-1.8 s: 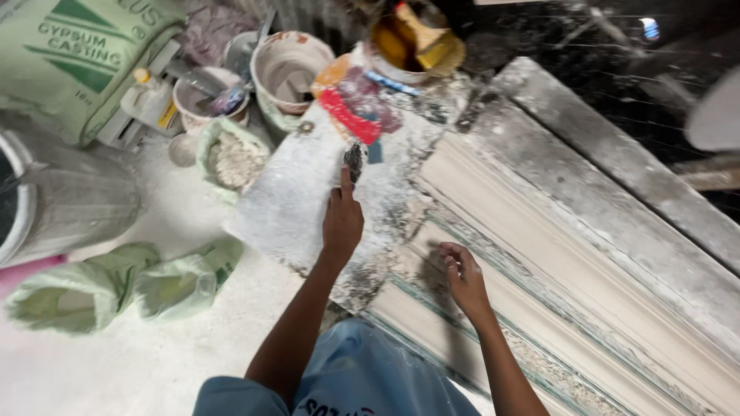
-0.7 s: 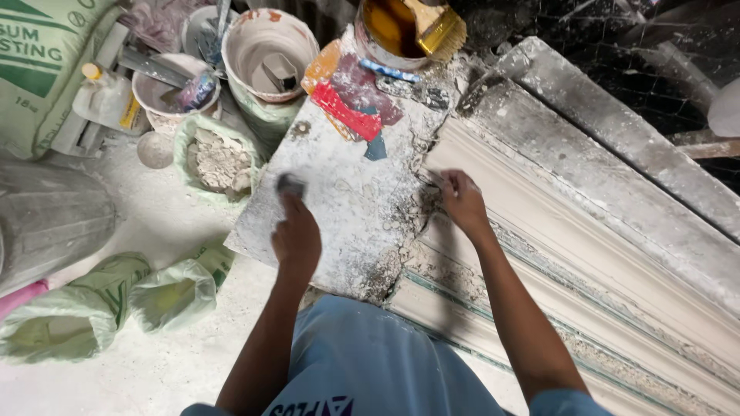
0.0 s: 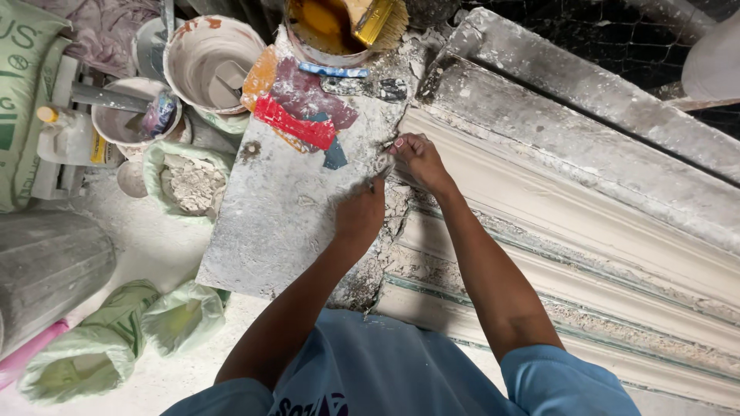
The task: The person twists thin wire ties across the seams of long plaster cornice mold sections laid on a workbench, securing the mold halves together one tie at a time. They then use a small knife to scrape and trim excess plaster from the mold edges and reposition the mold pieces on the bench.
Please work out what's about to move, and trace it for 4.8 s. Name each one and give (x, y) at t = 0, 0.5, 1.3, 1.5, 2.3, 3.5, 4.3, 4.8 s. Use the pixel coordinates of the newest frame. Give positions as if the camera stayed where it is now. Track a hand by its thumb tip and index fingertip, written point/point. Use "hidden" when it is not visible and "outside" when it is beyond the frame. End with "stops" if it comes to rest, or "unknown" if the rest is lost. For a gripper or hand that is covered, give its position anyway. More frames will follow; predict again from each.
small scraper knife with purple handle: (377, 179) (379, 174) (379, 164) (376, 167) (380, 160) (378, 166) (377, 158) (378, 158)
left hand: (374, 195)/(371, 183) (380, 192)/(376, 184) (377, 177)/(377, 166) (374, 180)/(373, 170) (382, 178)/(381, 171) (371, 185)/(368, 177) (362, 182)/(364, 168) (370, 177)/(370, 173)
right hand: (391, 135)/(385, 147) (400, 137)/(390, 140) (402, 126)/(384, 131) (403, 130)/(386, 133) (402, 134)/(380, 135) (397, 130)/(389, 138) (395, 126)/(390, 142) (402, 145)/(414, 146)

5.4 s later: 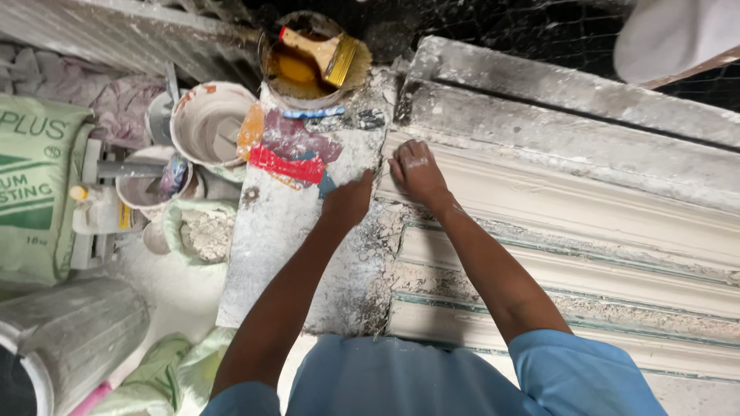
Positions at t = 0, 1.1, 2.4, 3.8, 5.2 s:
small scraper knife with purple handle: (370, 176) (376, 172) (382, 176) (380, 184) (386, 176)
left hand: (366, 190)/(366, 183) (374, 185)/(374, 182) (376, 193)/(377, 187) (374, 201)/(372, 190) (382, 195)/(382, 190)

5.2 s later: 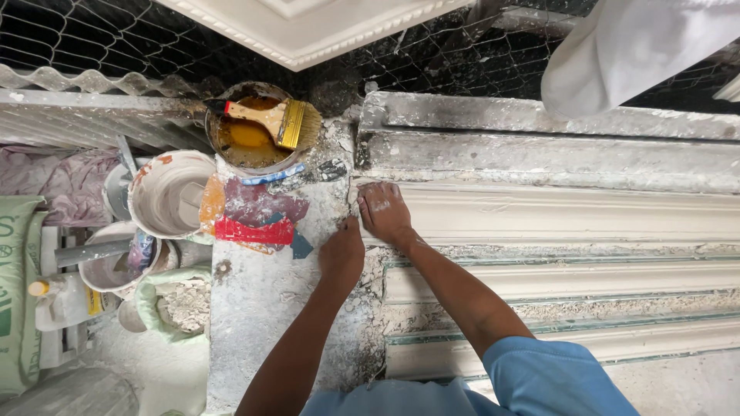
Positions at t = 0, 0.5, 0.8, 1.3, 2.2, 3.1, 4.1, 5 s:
small scraper knife with purple handle: (351, 216) (346, 209) (342, 213) (343, 221) (350, 197) (526, 310) (678, 257) (539, 177)
left hand: (351, 235)/(350, 230) (345, 224)/(342, 215) (341, 223)/(334, 221) (340, 236)/(337, 227) (351, 209)/(343, 204) (524, 300)/(531, 308) (670, 256)/(674, 240) (523, 187)/(517, 185)
right hand: (358, 198)/(359, 190) (356, 199)/(361, 194) (358, 210)/(364, 208) (360, 214)/(364, 212) (359, 206)/(360, 193) (551, 333)/(558, 306) (673, 266)/(666, 249) (555, 183)/(536, 172)

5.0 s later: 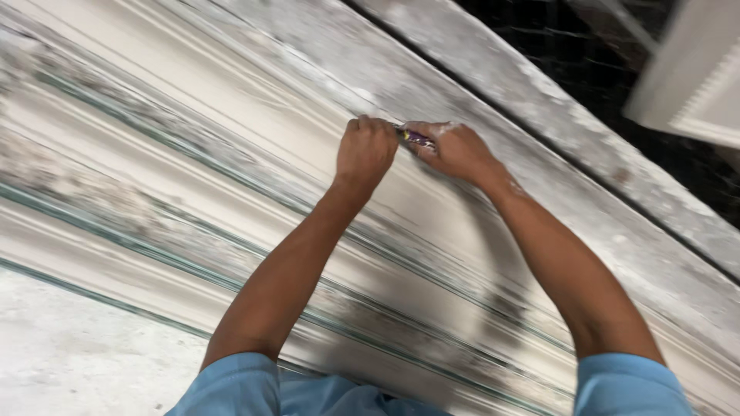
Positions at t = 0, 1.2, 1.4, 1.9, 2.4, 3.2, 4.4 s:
small scraper knife with purple handle: (407, 135) (325, 98) (310, 84) (238, 31) outside (358, 128) (551, 239)
left hand: (383, 138)/(379, 133) (304, 96)/(300, 93) (283, 78)/(279, 73) (202, 17)/(196, 9) outside (333, 118)/(343, 110) (543, 230)/(544, 230)
right hand: (419, 151)/(409, 129) (321, 106)/(321, 84) (313, 95)/(310, 70) (236, 47)/(231, 18) outside (453, 260)/(485, 253) (581, 327)/(605, 324)

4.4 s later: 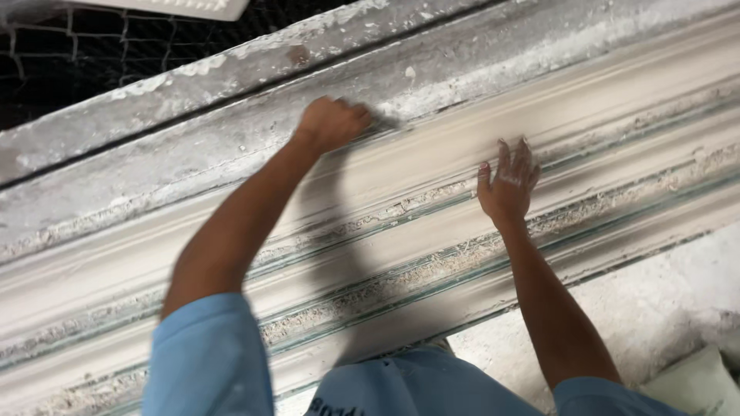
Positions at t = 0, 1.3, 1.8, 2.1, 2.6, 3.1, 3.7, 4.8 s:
small scraper knife with purple handle: (376, 120) (568, 57) (594, 44) (555, 64) (624, 45) (705, 19) (695, 18) (683, 42)
long white plaster cornice: (387, 171) (387, 171) (387, 171) (387, 171) (387, 171) (387, 171) (387, 171) (629, 98)
left hand: (359, 123)/(365, 119) (540, 54)/(545, 51) (570, 44)/(573, 39) (551, 62)/(556, 51) (618, 42)/(625, 36) (677, 21)/(672, 18) (695, 25)/(677, 18) (660, 55)/(669, 38)
right hand: (480, 154)/(502, 128) (696, 82)/(712, 58) (684, 90)/(702, 65) outside outside outside outside outside

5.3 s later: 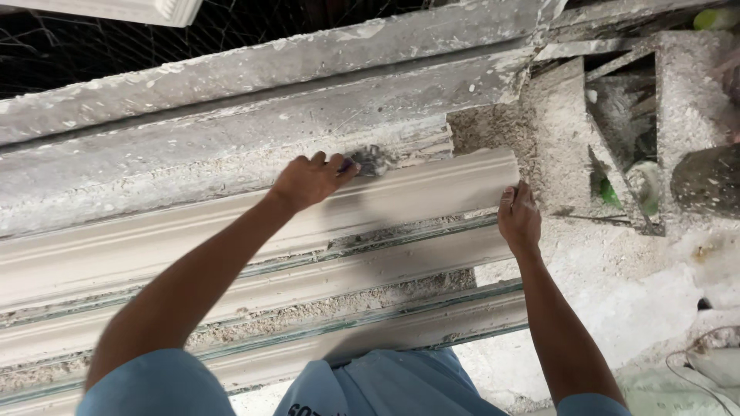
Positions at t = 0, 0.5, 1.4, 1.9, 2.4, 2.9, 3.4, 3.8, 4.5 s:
small scraper knife with purple handle: (358, 164) (427, 140) (335, 163) (321, 174) (341, 170) (338, 174) (319, 174) (357, 166) (438, 152)
left hand: (320, 176)/(351, 167) (396, 157)/(418, 137) (324, 174)/(328, 158) (273, 167)/(306, 160) (305, 171)/(334, 163) (305, 176)/(332, 164) (293, 176)/(322, 165) (327, 169)/(346, 162) (402, 152)/(422, 144)
right hand: (507, 183)/(514, 179) (505, 181)/(513, 175) (499, 169)/(508, 167) (498, 173)/(511, 167) (499, 171)/(512, 165) (498, 174)/(510, 168) (497, 172)/(510, 164) (497, 171)/(509, 164) (495, 176)/(506, 172)

